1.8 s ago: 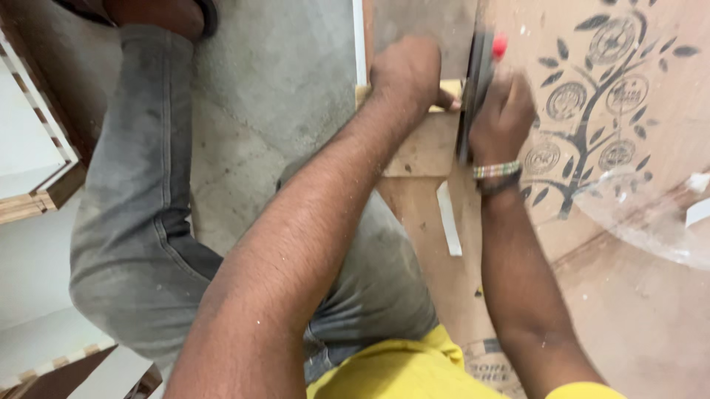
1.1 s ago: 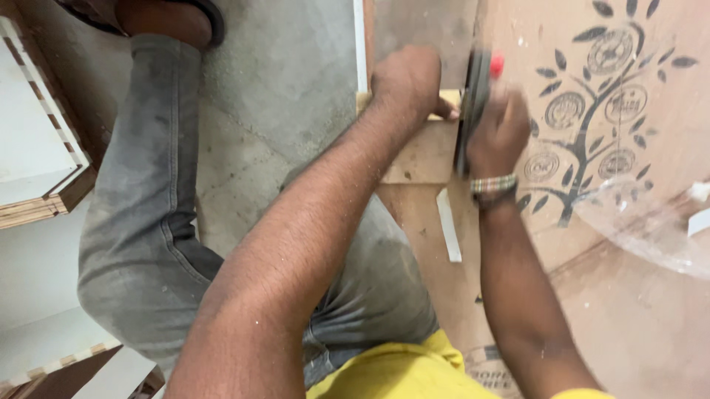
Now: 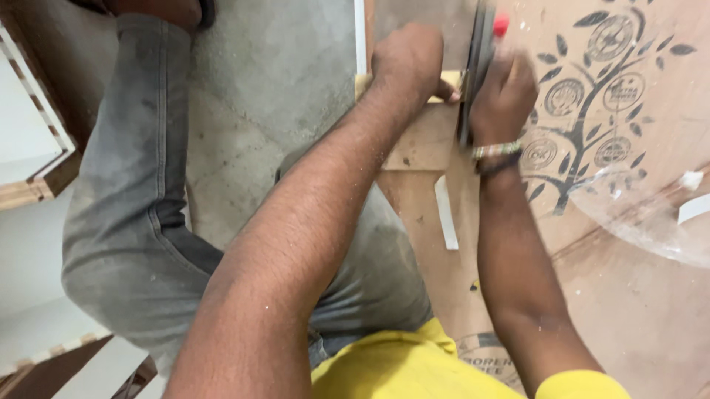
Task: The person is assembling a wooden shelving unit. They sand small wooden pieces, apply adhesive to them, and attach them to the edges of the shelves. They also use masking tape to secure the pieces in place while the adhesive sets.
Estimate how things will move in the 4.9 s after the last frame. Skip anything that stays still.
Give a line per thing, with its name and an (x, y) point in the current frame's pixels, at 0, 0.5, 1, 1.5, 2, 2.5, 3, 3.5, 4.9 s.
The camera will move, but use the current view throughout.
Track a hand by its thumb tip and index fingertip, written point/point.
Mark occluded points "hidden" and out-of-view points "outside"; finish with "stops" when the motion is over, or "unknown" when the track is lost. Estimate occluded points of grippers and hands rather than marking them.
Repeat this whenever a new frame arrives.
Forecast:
dark sanding block with red knob: (478, 73) (472, 106) (476, 132) (492, 157) stops
gold laminate strip with white back: (410, 88) (411, 85) (415, 83) (433, 77) (446, 120) (435, 254) (425, 283) (415, 319) (250, 301)
left hand: (452, 103)/(421, 66) (453, 103)/(419, 66) (453, 99)/(421, 65) (442, 103)/(437, 59) (439, 115)/(437, 102) (418, 273)/(411, 247) (418, 310)/(409, 274) (433, 359)/(418, 320) (238, 360)/(233, 316)
right hand: (507, 52)/(502, 74) (497, 89)/(494, 106) (504, 118)/(497, 130) (520, 108)/(530, 97) (523, 150)/(526, 127) (507, 236)/(483, 215) (494, 257)/(480, 253) (466, 295)/(452, 287) (307, 288)/(303, 280)

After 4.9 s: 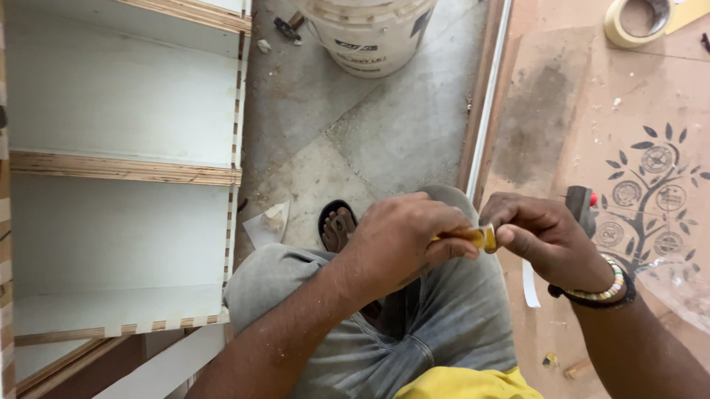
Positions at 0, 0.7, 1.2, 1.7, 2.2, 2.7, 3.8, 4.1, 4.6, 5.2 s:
gold laminate strip with white back: (464, 236) (422, 275) (291, 337) hidden hidden hidden hidden hidden hidden hidden
left hand: (475, 257)/(461, 236) (440, 285)/(438, 255) (295, 366)/(269, 313) outside unknown
right hand: (503, 235)/(490, 237) (456, 261)/(446, 254) unknown

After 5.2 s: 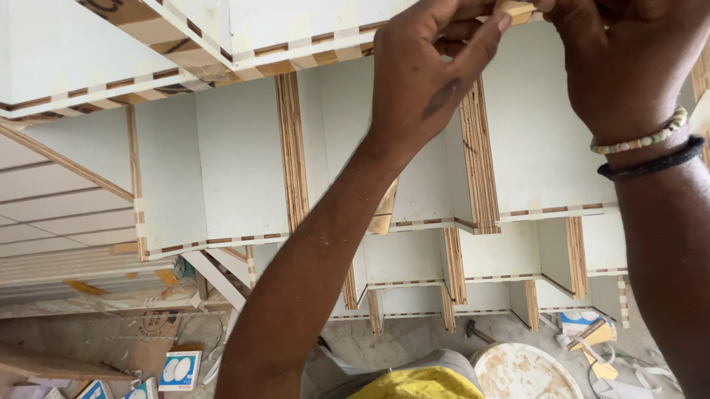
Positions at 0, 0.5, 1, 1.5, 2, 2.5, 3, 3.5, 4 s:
gold laminate strip with white back: (521, 7) (524, 7) (526, 6) (528, 6) outside outside outside outside outside
left hand: (501, 19)/(498, 4) (498, 17)/(487, 12) (497, 15)/(491, 1) (506, 22)/outside (500, 13)/(490, 10) (499, 10)/(487, 11) (494, 14)/(483, 15) (497, 13)/(484, 12) (509, 13)/outside
right hand: (573, 20)/(578, 16) (581, 25)/(576, 36) (575, 31)/(587, 45) (562, 43)/(554, 27) (541, 20)/(556, 9) (525, 20)/(552, 20) (527, 24)/(545, 22) (527, 18)/(545, 15) (541, 26)/(558, 12)

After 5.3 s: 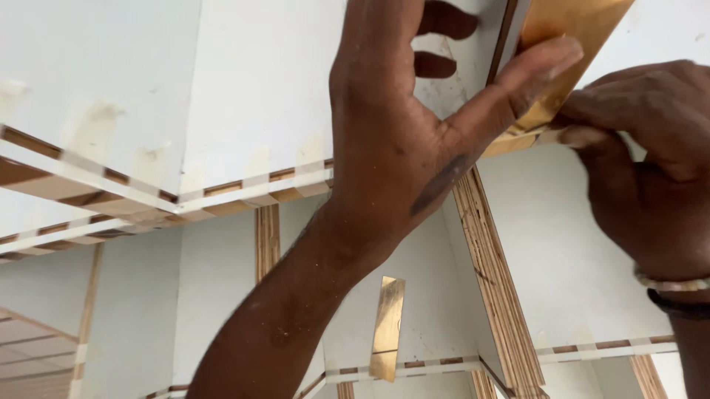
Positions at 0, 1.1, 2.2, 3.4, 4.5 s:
gold laminate strip with white back: (566, 39) (578, 49) (566, 34) (556, 61) (542, 64)
left hand: (533, 90)/(468, 8) (523, 121)/(471, 43) (543, 110)/(481, 96) (540, 116)/(479, 96) (527, 116)/(477, 99)
right hand: (545, 133)/(566, 108) (532, 143)/(569, 73) (511, 160)/(578, 22) (518, 176)/(575, 74) (525, 131)/(560, 103)

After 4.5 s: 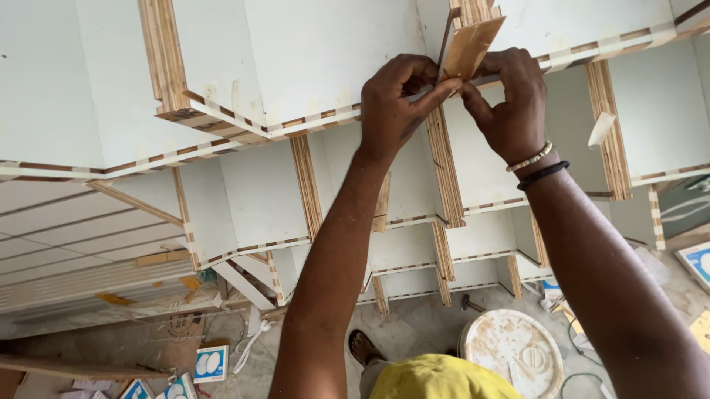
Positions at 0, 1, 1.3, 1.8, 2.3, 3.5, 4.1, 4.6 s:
gold laminate strip with white back: (468, 50) (411, 280) (391, 338) (406, 350) (433, 335) (415, 363) (439, 349) (424, 348)
white adhesive bucket: (508, 357) (508, 357) (508, 357) (508, 357) (508, 357) (508, 357) (487, 366) (457, 391)
stained white bucket lid: (513, 355) (513, 355) (513, 355) (513, 355) (513, 355) (513, 355) (517, 363) (479, 387)
white peel-off backing paper: hidden hidden hidden (393, 379) (435, 346) outside stops
left hand: (456, 85)/(432, 73) (405, 299)/(407, 290) (391, 348)/(400, 348) (403, 348)/(419, 355) (429, 336)/(438, 341) (408, 367)/(425, 357) (436, 351)/(448, 348) (422, 352)/(432, 347)
right hand: (461, 85)/(478, 71) (422, 325)/(426, 321) (372, 379)/(378, 372) (393, 385)/(395, 379) (441, 350)/(445, 351) (485, 397)/(495, 398) (519, 392)/(516, 385) (454, 391)/(455, 384)

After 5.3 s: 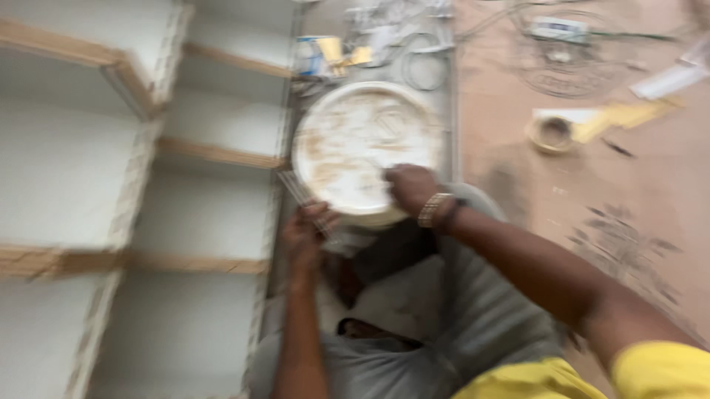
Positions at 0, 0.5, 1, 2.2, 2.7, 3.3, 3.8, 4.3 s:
gold laminate strip with white back: (307, 207) (307, 190) (295, 186) hidden (325, 175) (304, 176) (286, 180) (286, 170)
stained white bucket lid: (369, 147) (369, 147) (372, 149) hidden hidden (525, 202) stops
thin glue spreader strip: (379, 168) (407, 150) hidden hidden hidden (515, 117) (386, 158) hidden
left hand: (307, 208)/(315, 198) (307, 191)/(315, 185) (301, 185)/(305, 185) (296, 169)/(310, 168) (315, 173)/(333, 165) (287, 191)/(315, 165) (273, 192)/(298, 169) (271, 180)/(300, 162)
right hand: (391, 185)/(390, 179) (415, 164)/(415, 149) (441, 129)/(446, 127) unknown

